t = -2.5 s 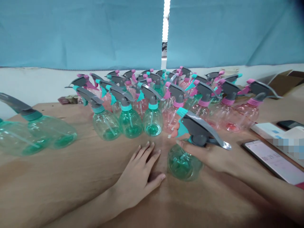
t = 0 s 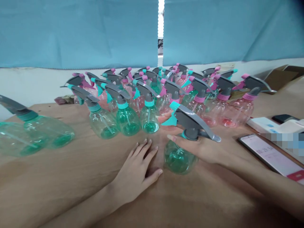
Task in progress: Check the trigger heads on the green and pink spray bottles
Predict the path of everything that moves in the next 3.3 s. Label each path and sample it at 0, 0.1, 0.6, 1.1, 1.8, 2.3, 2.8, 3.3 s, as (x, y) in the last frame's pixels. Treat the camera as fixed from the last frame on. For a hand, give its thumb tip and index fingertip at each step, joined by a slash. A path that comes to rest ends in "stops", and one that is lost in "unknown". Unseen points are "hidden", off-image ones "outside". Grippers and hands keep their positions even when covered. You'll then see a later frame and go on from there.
green spray bottle with grey and teal trigger: (182, 145) (182, 145) (173, 149) (122, 166) (54, 157) (67, 134) (71, 128) (71, 128)
green spray bottle with grey and teal trigger: (100, 117) (100, 117) (100, 117) (100, 117) (100, 117) (98, 122) (100, 121) (96, 129)
left hand: (161, 171)/(158, 148) (160, 171)/(157, 148) (163, 174)/(161, 148) (135, 187)/(125, 154) (69, 171)/(54, 154) (76, 142)/(61, 129) (81, 134)/(67, 124) (71, 137)/(60, 127)

